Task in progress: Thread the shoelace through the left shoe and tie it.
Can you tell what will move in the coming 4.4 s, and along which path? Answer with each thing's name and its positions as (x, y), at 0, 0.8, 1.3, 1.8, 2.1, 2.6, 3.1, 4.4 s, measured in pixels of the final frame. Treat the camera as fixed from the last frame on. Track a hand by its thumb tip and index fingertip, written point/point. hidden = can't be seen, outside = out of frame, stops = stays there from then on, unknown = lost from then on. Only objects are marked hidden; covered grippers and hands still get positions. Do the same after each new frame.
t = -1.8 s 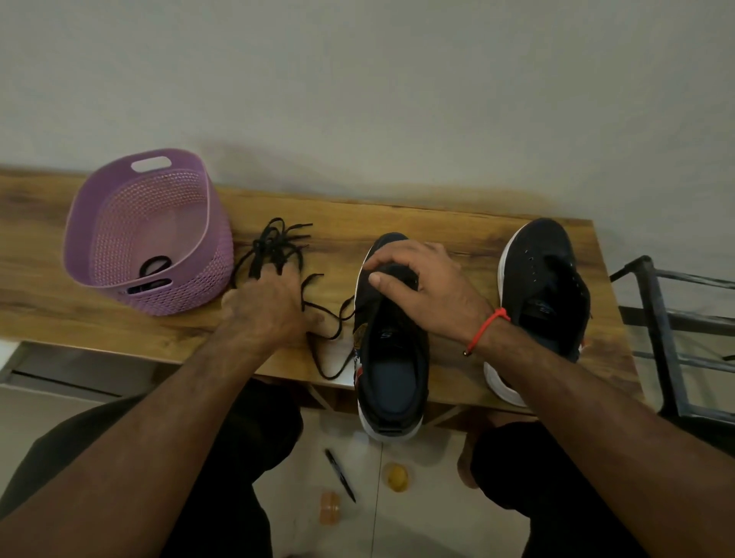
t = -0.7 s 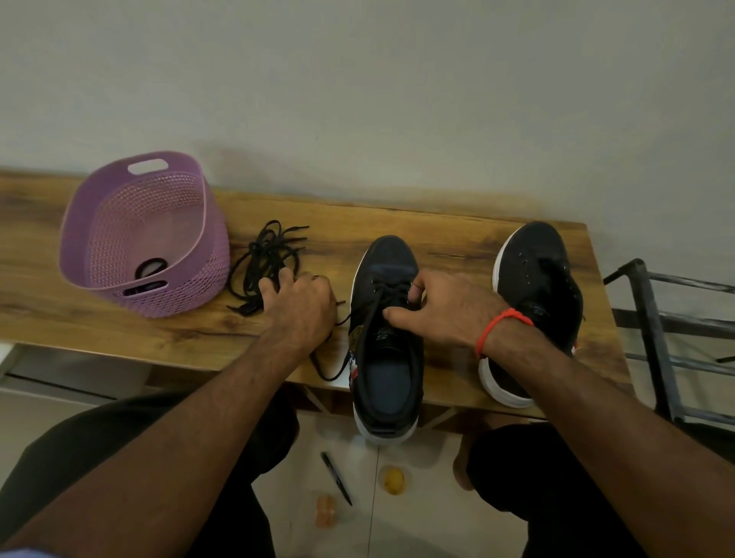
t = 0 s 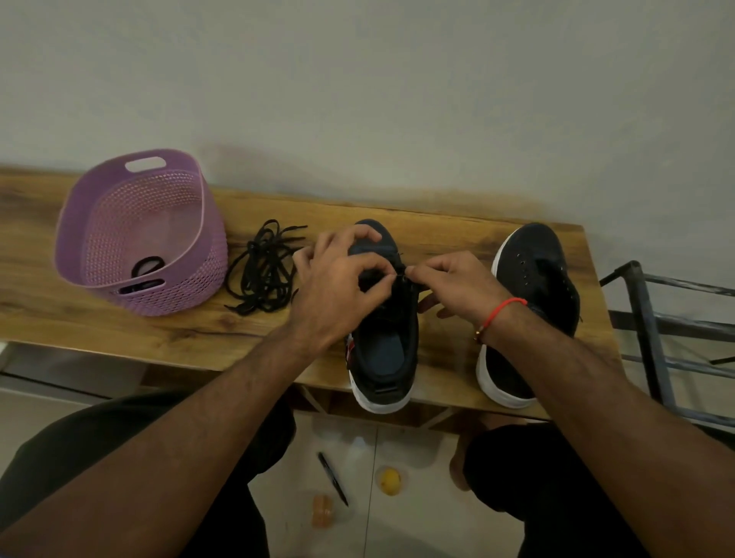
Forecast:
black shoelace: (397, 275) (399, 277) (392, 277) (394, 278) (402, 279) (401, 285) (371, 275) (372, 276)
left hand: (393, 279)/(391, 274) (390, 282)/(387, 273) (372, 285)/(358, 217) (374, 282)/(356, 208) (370, 288)/(357, 212) (367, 297)/(359, 217) (337, 278)/(342, 279) (345, 289)/(341, 287)
right hand: (408, 266)/(400, 279) (401, 272)/(398, 277) (403, 284)/(401, 266) (424, 277)/(420, 261) (438, 277)/(442, 276) (438, 283)/(443, 285) (400, 283)/(399, 284) (398, 280)/(404, 281)

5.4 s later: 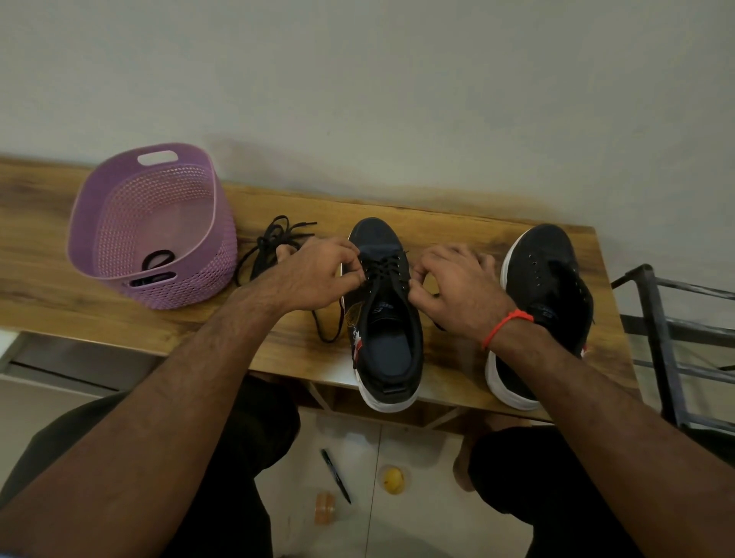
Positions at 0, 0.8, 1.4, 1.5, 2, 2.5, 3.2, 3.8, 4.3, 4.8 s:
black shoelace: (384, 274) (389, 270) (394, 232) (395, 222) (409, 192) (410, 167) (406, 143) (404, 135) (384, 270) (382, 277)
left hand: (363, 273)/(359, 282) (362, 223)/(369, 251) (241, 3)/(377, 102) outside/(382, 34) outside outside outside unknown
right hand: (409, 282)/(417, 287) (423, 248)/(417, 245) (498, 99)/(444, 128) (520, 81)/(458, 75) outside outside outside outside outside (439, 209)/(437, 202)

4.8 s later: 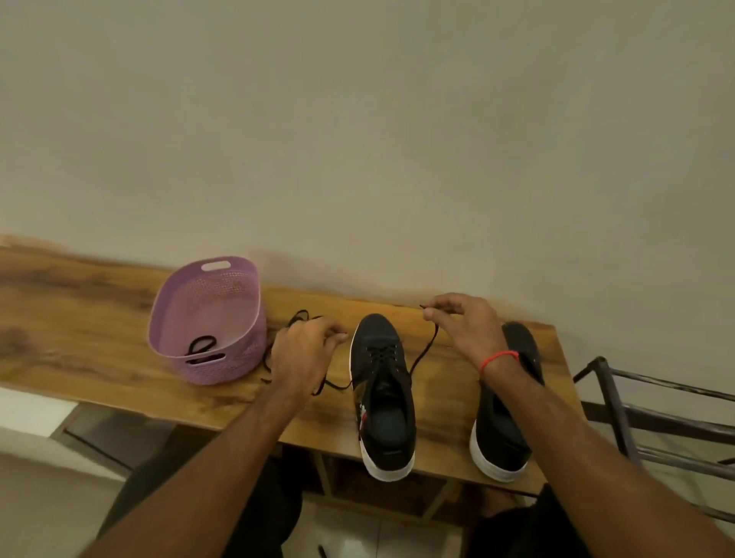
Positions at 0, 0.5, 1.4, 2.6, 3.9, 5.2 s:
black shoelace: (384, 360) (385, 352) (367, 368) (357, 365) (349, 386) (353, 385)
left hand: (346, 331)/(345, 329) (391, 357)/(363, 364) (367, 362)/(365, 369) (360, 311)/(365, 314) (337, 393)/(336, 401) (348, 373)/(347, 372)
right hand: (423, 312)/(422, 307) (398, 342)/(399, 344) (372, 372)/(376, 369) (367, 364)/(367, 358) (366, 366)/(366, 365) (385, 353)/(379, 354)

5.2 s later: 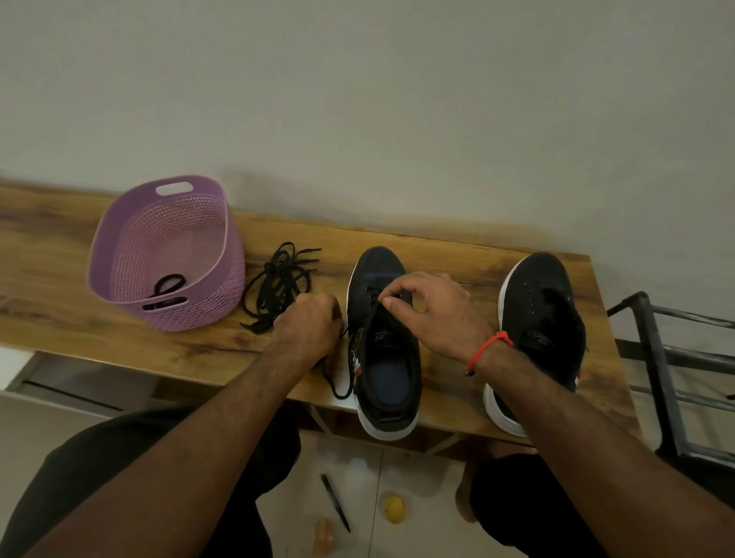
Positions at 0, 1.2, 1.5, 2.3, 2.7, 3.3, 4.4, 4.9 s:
black shoelace: (348, 330) (369, 307) (398, 299) (404, 304) (387, 300) (387, 299) (382, 300) (381, 299)
left hand: (341, 318)/(340, 315) (375, 269)/(374, 265) (400, 295)/(397, 289) (403, 312)/(398, 301) (388, 326)/(373, 247) (386, 322)/(367, 245) (364, 318)/(358, 317) (357, 319)/(352, 318)
right hand: (383, 295)/(377, 296) (390, 316)/(404, 308) (405, 302)/(406, 307) (409, 302)/(408, 305) (422, 296)/(417, 275) (407, 308)/(401, 298) (401, 307)/(405, 309) (408, 304)/(416, 310)

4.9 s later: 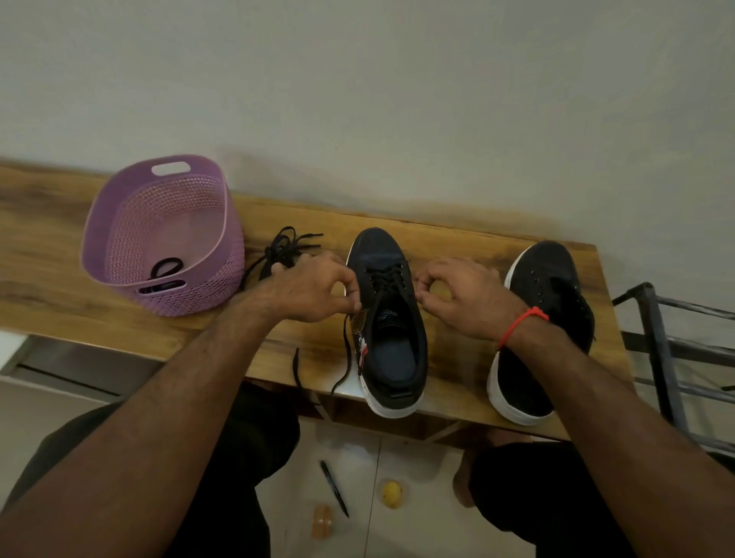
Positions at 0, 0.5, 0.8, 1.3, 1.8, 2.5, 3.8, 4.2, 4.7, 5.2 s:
black shoelace: (386, 285) (387, 286) (387, 283) (388, 285) (410, 246) (408, 223) (415, 189) (394, 296) (383, 288) (386, 286)
left hand: (360, 305)/(355, 304) (375, 298)/(369, 298) (362, 297)/(354, 297) (354, 290)/(368, 295) (356, 212)/(406, 192) outside/(373, 7) outside (339, 105)/(338, 116) (322, 272)/(312, 254) (367, 302)/(366, 306)
right hand: (413, 290)/(422, 297) (407, 293)/(409, 294) (418, 293)/(423, 296) (432, 289)/(412, 296) (484, 213)/(433, 198) (505, 32)/(478, 71) outside (484, 88)/(468, 85) (444, 251)/(438, 236) (410, 301)/(417, 310)

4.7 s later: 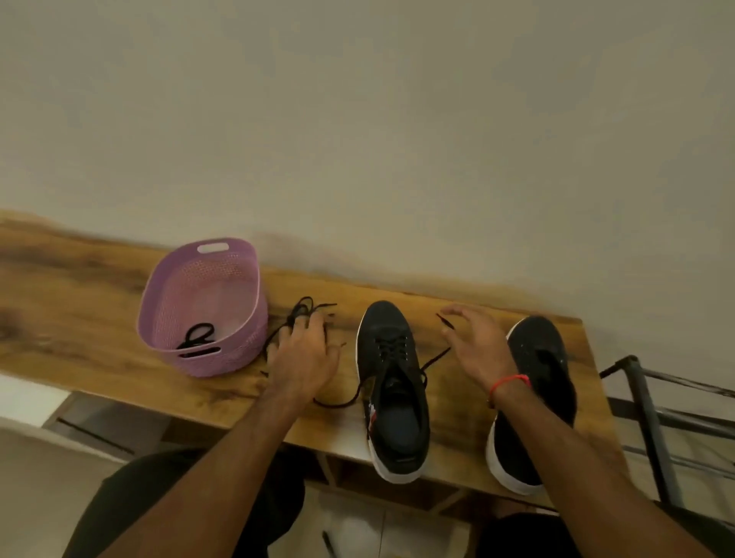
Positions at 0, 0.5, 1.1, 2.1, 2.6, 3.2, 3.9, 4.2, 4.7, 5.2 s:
black shoelace: (390, 357) (393, 355) (397, 355) (398, 337) (398, 347) (389, 340) (400, 344) stops
left hand: (338, 341)/(329, 324) (376, 369)/(375, 373) (366, 376)/(383, 368) (357, 332)/(337, 299) (381, 338)/(385, 350) (376, 329)/(385, 331) (402, 341)/(410, 335) (385, 358)/(385, 366) (401, 357)/(397, 338) (391, 348)/(380, 348)
right hand: (443, 326)/(438, 313) (414, 370)/(421, 378) (418, 362)/(409, 354) (448, 326)/(452, 318) (418, 352)/(419, 369) (413, 365)/(410, 385) (392, 347)/(396, 365) (409, 345)/(404, 344) (407, 351)/(404, 341) (412, 347)/(413, 338)

